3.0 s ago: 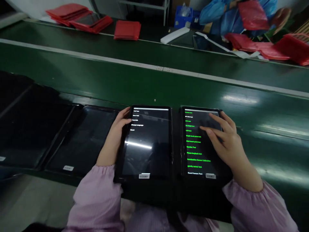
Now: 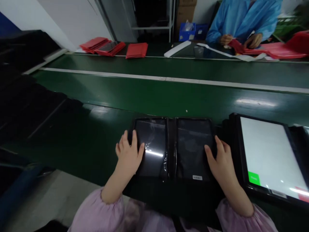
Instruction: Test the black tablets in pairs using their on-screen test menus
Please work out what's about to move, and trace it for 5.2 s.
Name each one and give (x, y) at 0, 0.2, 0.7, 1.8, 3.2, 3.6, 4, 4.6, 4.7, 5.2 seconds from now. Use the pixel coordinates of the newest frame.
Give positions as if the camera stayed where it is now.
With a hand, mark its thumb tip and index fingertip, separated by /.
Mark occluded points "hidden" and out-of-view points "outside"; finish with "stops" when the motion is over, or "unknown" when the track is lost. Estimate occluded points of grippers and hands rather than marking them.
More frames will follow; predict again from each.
black tablet: (150, 148) (150, 147) (152, 145) (148, 142) stops
black tablet: (196, 150) (194, 150) (192, 155) (187, 147) (192, 145) (192, 145) (192, 144) stops
left hand: (141, 142)/(134, 132) (163, 128)/(158, 117) (166, 124)/(163, 115) (125, 153)/(129, 142) (140, 166)/(127, 141) (133, 150)/(113, 136) (133, 155)/(119, 137) (133, 160)/(121, 137) stops
right hand: (202, 145)/(210, 134) (204, 140)/(212, 133) (204, 135)/(209, 129) (206, 151)/(207, 141) (204, 166)/(220, 145) (199, 166)/(218, 143) (203, 159)/(214, 141) (191, 178)/(191, 186) (187, 177)/(185, 182) (200, 164)/(200, 171)

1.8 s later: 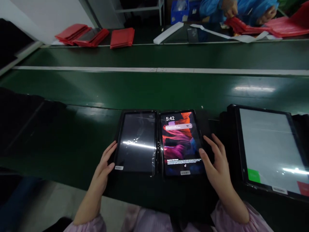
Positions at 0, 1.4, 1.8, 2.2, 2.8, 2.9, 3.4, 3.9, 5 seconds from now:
left hand: (113, 157)/(118, 143) (131, 169)/(117, 142) (123, 152)/(100, 139) (123, 158)/(107, 139) (123, 163)/(110, 139) (122, 163)/(111, 139) (123, 162)/(111, 138) (119, 151)/(113, 136) (114, 129)/(112, 127)
right hand: (200, 148)/(201, 137) (198, 165)/(214, 141) (192, 165)/(212, 139) (197, 157)/(208, 137) (182, 181)/(183, 188) (178, 180)/(177, 184) (191, 165)/(191, 174) (196, 146)/(189, 152) (198, 138)/(190, 135)

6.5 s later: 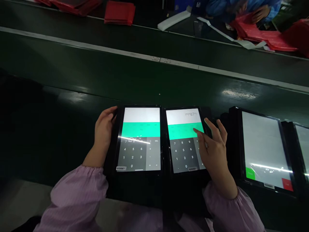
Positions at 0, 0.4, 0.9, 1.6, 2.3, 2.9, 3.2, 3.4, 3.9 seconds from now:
black tablet: (140, 139) (144, 139) (147, 139) (147, 139) (147, 137) (148, 138) (146, 138) (140, 140) (140, 139)
left hand: (114, 114)/(115, 110) (120, 115)/(123, 108) (127, 129)/(123, 105) (130, 138)/(126, 108) (124, 126)/(121, 105) (123, 120)/(123, 106) (127, 116)/(125, 102) (122, 115)/(120, 103) (118, 115)/(119, 106)
right hand: (201, 133)/(193, 130) (160, 138)/(153, 131) (155, 133)/(150, 129) (150, 137)/(145, 134) (156, 132)/(151, 127) (208, 123)/(208, 116) (210, 125)/(216, 121) (209, 127)/(213, 120) (171, 154)/(167, 150)

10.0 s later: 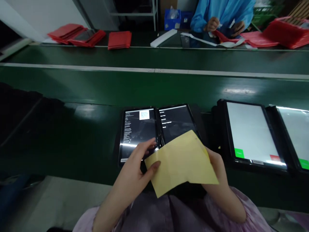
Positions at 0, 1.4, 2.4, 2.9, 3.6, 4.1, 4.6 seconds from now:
yellow sticker sheet: (181, 162) (152, 177) (147, 180) (146, 185) (113, 193) (141, 202) (141, 205)
blue pen: hidden (188, 168) (173, 172) (172, 177) (181, 144) (143, 176) (146, 166)
small white sticker: hidden hidden hidden (152, 161) (144, 141) stops
left hand: (158, 158)/(157, 143) (159, 161)/(153, 144) (155, 162)/(151, 168) (155, 163)/(156, 165) (116, 176)/(112, 182) (156, 179)/(159, 183) (162, 178)/(161, 189)
right hand: (180, 153)/(189, 164) (168, 158)/(163, 158) (159, 158)/(153, 155) (157, 161)/(153, 159) (148, 141)/(147, 143) (139, 135)/(139, 136) (142, 163)/(126, 157)

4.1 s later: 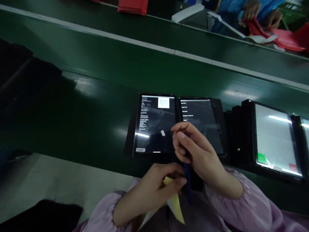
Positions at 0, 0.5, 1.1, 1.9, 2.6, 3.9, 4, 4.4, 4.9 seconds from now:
yellow sticker sheet: (169, 200) (172, 204) (174, 205) (181, 203) hidden (178, 200) (177, 200) (181, 201) (183, 204)
blue pen: (187, 179) (177, 164) (208, 156) (184, 124) (185, 126) stops
left hand: (186, 178)/(187, 182) (195, 178)/(190, 188) (200, 174)/(188, 187) (224, 205)/(233, 201) unknown
right hand: (178, 129)/(174, 129) (178, 161)/(158, 152) (198, 156)/(197, 164) (162, 127)/(167, 130) (163, 127)/(167, 132) stops

